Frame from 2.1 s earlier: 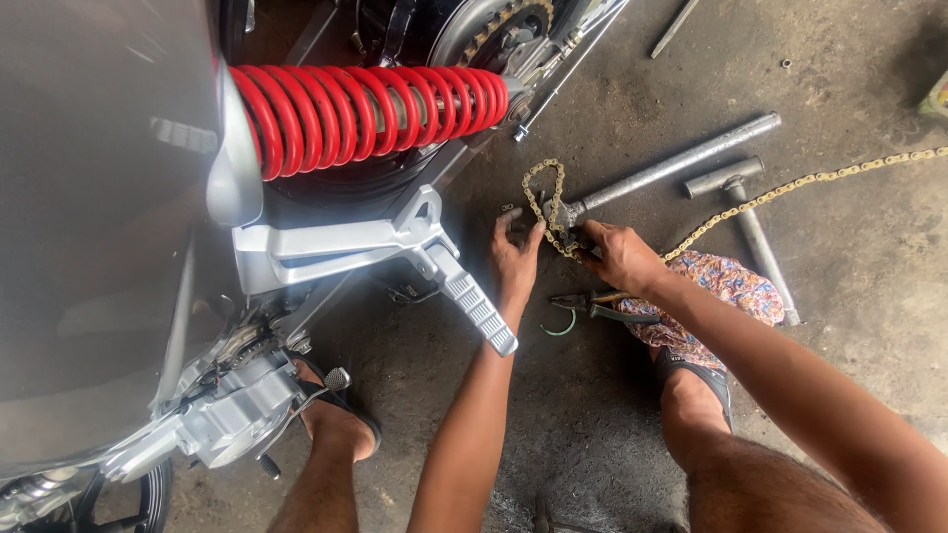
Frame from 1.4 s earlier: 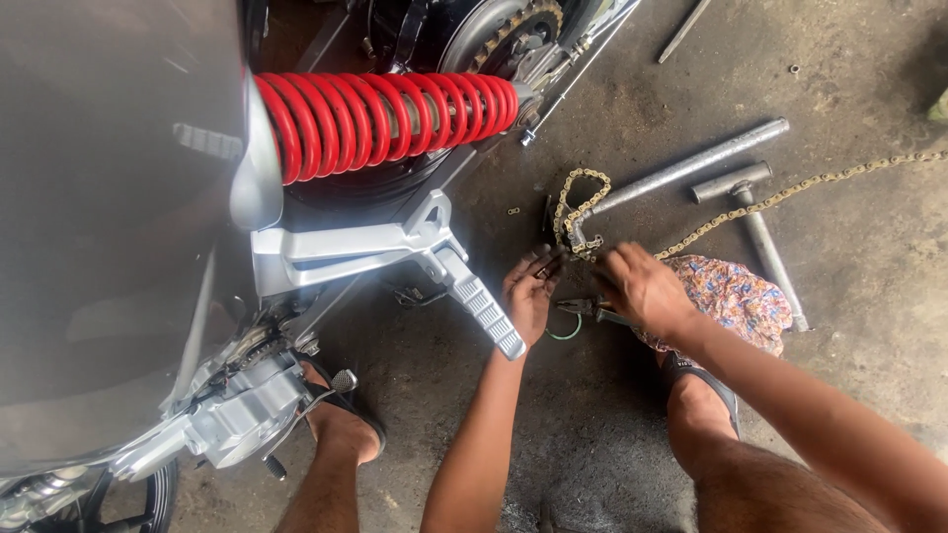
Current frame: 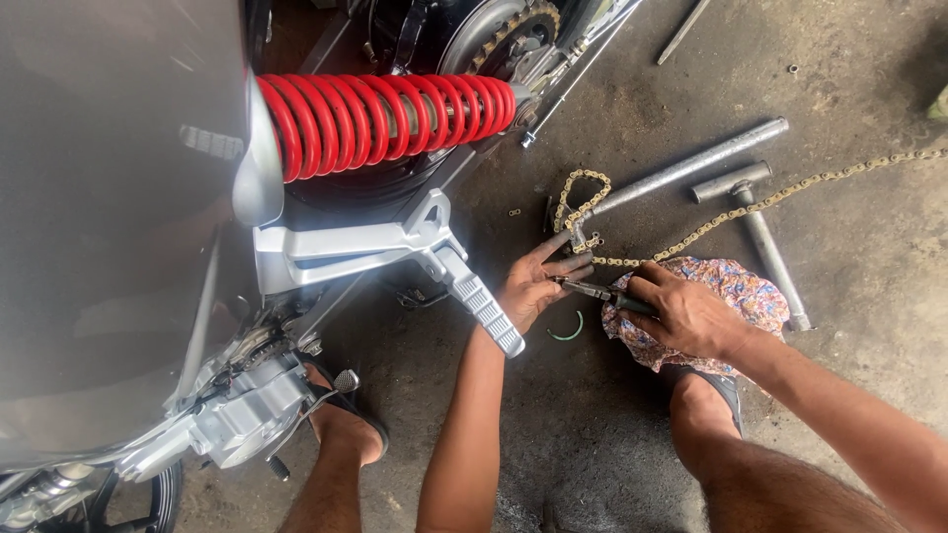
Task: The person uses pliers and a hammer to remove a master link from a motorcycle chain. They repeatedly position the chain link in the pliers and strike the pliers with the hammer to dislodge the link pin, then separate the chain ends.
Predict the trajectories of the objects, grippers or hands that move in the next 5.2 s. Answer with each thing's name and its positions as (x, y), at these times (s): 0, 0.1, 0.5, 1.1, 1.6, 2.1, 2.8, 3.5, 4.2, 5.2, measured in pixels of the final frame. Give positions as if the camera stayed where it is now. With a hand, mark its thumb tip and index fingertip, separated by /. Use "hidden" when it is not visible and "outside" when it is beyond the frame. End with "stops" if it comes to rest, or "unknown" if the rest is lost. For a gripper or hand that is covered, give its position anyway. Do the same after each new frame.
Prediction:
pliers with dark handles: (610, 298) (611, 295) (579, 296) (508, 229) (535, 220) (526, 260) (518, 264) (557, 287) (562, 285) (563, 294)
gold motorcycle chain: (667, 253) (667, 253) (667, 253) (684, 242) stops
left hand: (561, 292)/(566, 231) (562, 286)/(564, 225) (593, 292)/(601, 276) (536, 232)/(509, 245) (546, 236)/(524, 234) (547, 259)/(539, 265) (532, 271)/(496, 270) (559, 302)/(548, 296) (567, 305)/(551, 300) (556, 312)/(547, 303)
right hand: (629, 318)/(631, 301) (625, 316)/(634, 310) (620, 281)/(590, 312) (592, 260)/(590, 232) (596, 259)/(588, 243) (596, 259)/(603, 238) (604, 258)/(615, 247) (606, 263)/(615, 249) (609, 267)/(618, 256) (610, 258)/(591, 246)

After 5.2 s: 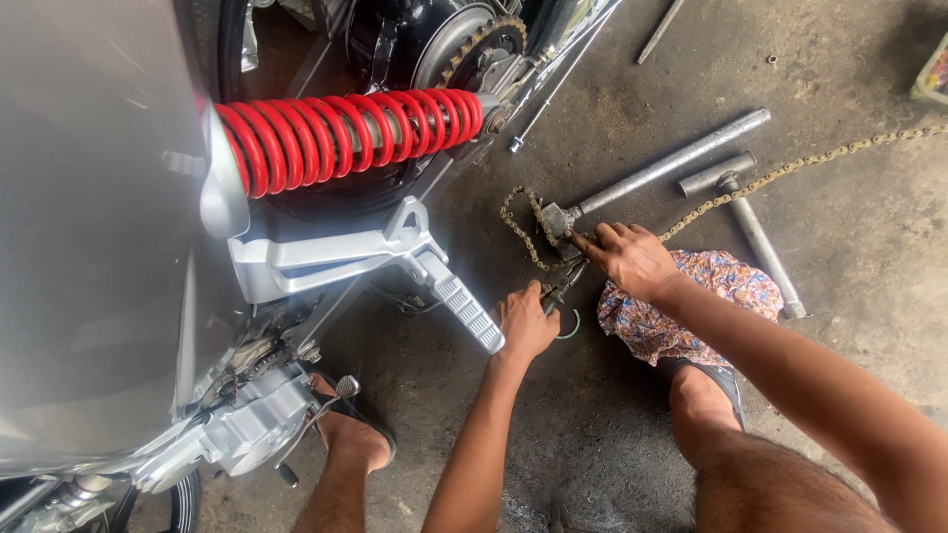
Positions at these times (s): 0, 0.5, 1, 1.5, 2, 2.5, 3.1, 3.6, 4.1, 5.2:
pliers with dark handles: (555, 293) (558, 292) (543, 284) (543, 286) (524, 258) (531, 215) (530, 238) (548, 282) (548, 279) (545, 274)
left hand: (549, 311)/(540, 303) (554, 307)/(542, 302) (541, 303)/(533, 301) (542, 299)/(529, 294) (536, 270)/(525, 270) (546, 239)/(529, 234) (542, 249)/(524, 239) (547, 299)/(539, 296) (549, 298)/(529, 283) (541, 291)/(528, 279)
right hand: (600, 256)/(581, 245) (597, 255)/(574, 243) (595, 255)/(573, 230) (596, 273)/(590, 239) (594, 278)/(593, 256) (598, 263)/(597, 253) (599, 258)/(600, 253) (596, 257)/(600, 254) (600, 258)/(600, 253) (681, 222)/(700, 204)

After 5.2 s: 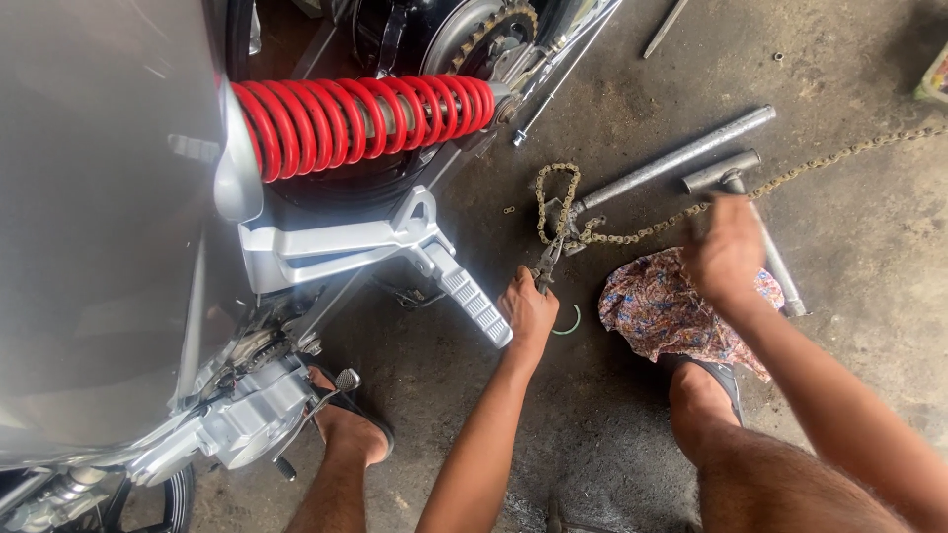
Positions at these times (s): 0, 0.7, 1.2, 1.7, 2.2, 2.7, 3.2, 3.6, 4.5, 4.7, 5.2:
pliers with dark handles: (545, 269) (542, 267) (540, 269) (520, 247) (528, 202) (516, 211) (517, 212) (519, 208) (517, 210) (514, 212) (508, 216)
gold motorcycle chain: (655, 230) (648, 192) (634, 194) (628, 193) (639, 187) (637, 201) (644, 188) (644, 187) (643, 187) (651, 200) (631, 320)
T-shaped hammer with cylindrical head: (758, 225) (802, 232) (721, 259) (657, 207) (717, 261) (706, 276) (726, 271) (905, 290) stops
floral cloth rag: (684, 306) (684, 306) (684, 306) (684, 306) (684, 306) (684, 306) (684, 306) (766, 296) (672, 304) stops
left hand: (541, 287)/(527, 274) (542, 289)/(517, 264) (538, 293)/(525, 282) (527, 270)/(519, 261) (547, 226)/(529, 229) (540, 227)/(525, 233) (544, 223)/(507, 224) (545, 221)/(505, 221) (536, 227)/(522, 231) stops
right hand: (682, 219)/(702, 201) (818, 247)/(825, 239) (710, 269)/(707, 272) (633, 232)/(658, 219) (703, 273)/(730, 287) (671, 198)/(658, 191) (715, 260)/(755, 248) (869, 289)/(919, 265) (675, 195)/(674, 191) (677, 221)/(684, 211) (664, 353)/(664, 340)

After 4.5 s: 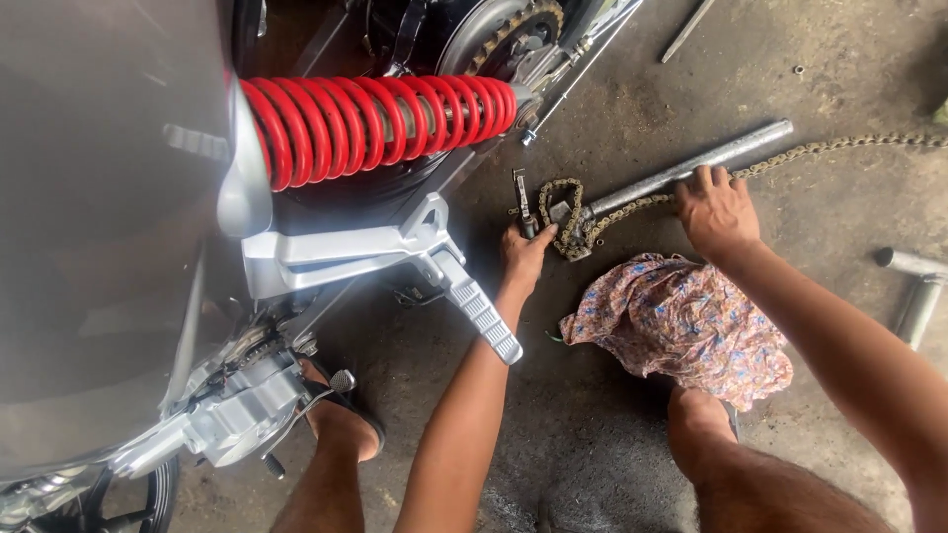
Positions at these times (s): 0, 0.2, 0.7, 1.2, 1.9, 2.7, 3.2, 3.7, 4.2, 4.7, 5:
pliers with dark handles: (526, 213) (523, 215) (516, 219) (518, 228) (527, 273) (537, 298) (535, 259) (551, 282) (557, 286) stops
gold motorcycle chain: (659, 198) (666, 212) (640, 335) (678, 337) (682, 340) (678, 339) (677, 339) (736, 260) stops
left hand: (545, 232)/(529, 235) (543, 230)/(526, 234) (547, 232)/(528, 231) (547, 235)/(532, 237) (548, 273)/(521, 265) (553, 295)/(530, 284) (546, 269)/(518, 256) (556, 296)/(536, 301) (554, 304)/(539, 298) (560, 314)/(544, 295) (559, 313)/(544, 303)
right hand: (689, 208)/(687, 203) (690, 235)/(698, 225) (669, 369)/(670, 356) (635, 279)/(635, 258) (602, 252)/(606, 242) (589, 262)/(585, 247) (590, 264)/(584, 246) (585, 258)/(584, 245) (591, 261)/(587, 249) stops

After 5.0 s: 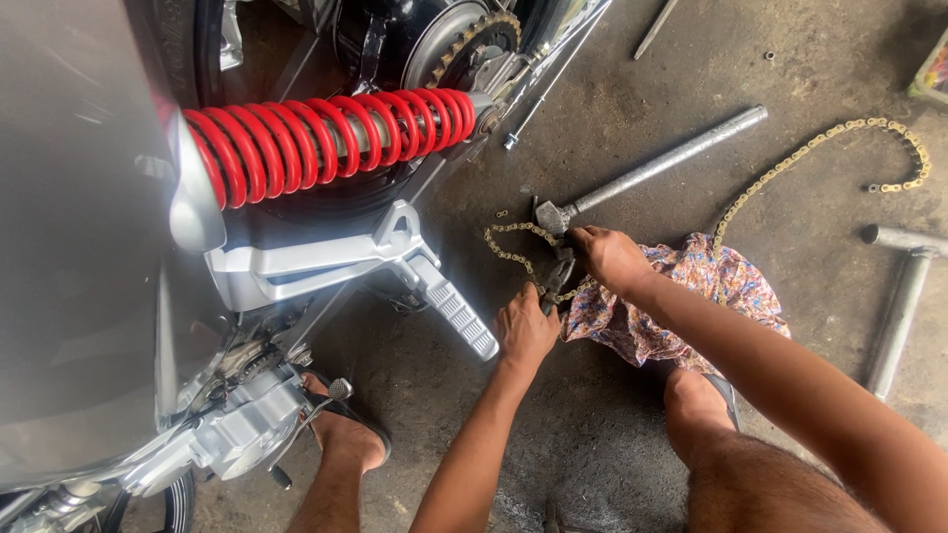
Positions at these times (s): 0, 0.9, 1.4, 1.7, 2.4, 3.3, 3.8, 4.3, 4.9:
gold motorcycle chain: (717, 244) (722, 243) (722, 245) (724, 243) (727, 243) (684, 328) stops
T-shaped hammer with cylindrical head: (905, 299) (905, 299) (905, 299) (905, 299) (905, 299) (911, 294) (911, 297) (901, 294) (661, 256)
right hand: (586, 254)/(577, 245) (580, 257)/(579, 247) (580, 259)/(582, 250) (581, 261)/(582, 251) (580, 265)/(582, 238) (869, 301)/(917, 291) (867, 310)/(927, 310) (884, 311)/(910, 310) (650, 272)/(657, 276)

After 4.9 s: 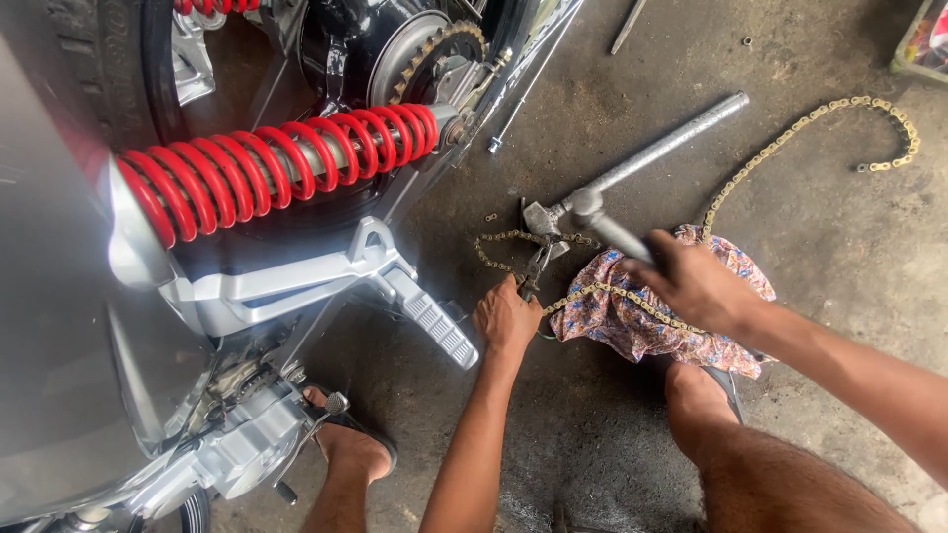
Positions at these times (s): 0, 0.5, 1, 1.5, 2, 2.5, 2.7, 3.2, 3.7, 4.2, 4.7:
pliers with dark handles: (530, 278) (533, 280) (549, 294) (537, 302) (537, 299) (535, 298) (535, 298) (536, 300) (527, 311) (511, 330) (511, 315)
gold motorcycle chain: (667, 320) (663, 323) (696, 233) (659, 319) (646, 315) (646, 315) (646, 315) (646, 315) (640, 313) (637, 319) (632, 313)
T-shaped hammer with cylindrical head: (640, 252) (582, 251) (576, 254) (715, 211) (730, 215) stops
left hand: (528, 300)/(518, 297) (527, 298)/(518, 294) (547, 315)/(536, 310) (537, 315)/(523, 311) (538, 316)/(522, 311) (539, 315)/(524, 309) (538, 314)/(523, 307) (538, 314)/(520, 302) (525, 311)/(518, 313) (517, 322)/(508, 324) (512, 305)/(508, 321)
right hand: (629, 268)/(638, 271) (570, 272)/(590, 268) (566, 280)/(583, 271) (705, 217)/(730, 228) (602, 246)/(603, 242) (581, 274)/(586, 249) (578, 276)/(581, 252) (589, 248)/(594, 229) (618, 257)/(616, 257) (593, 273)/(592, 264) (581, 260)/(587, 252)

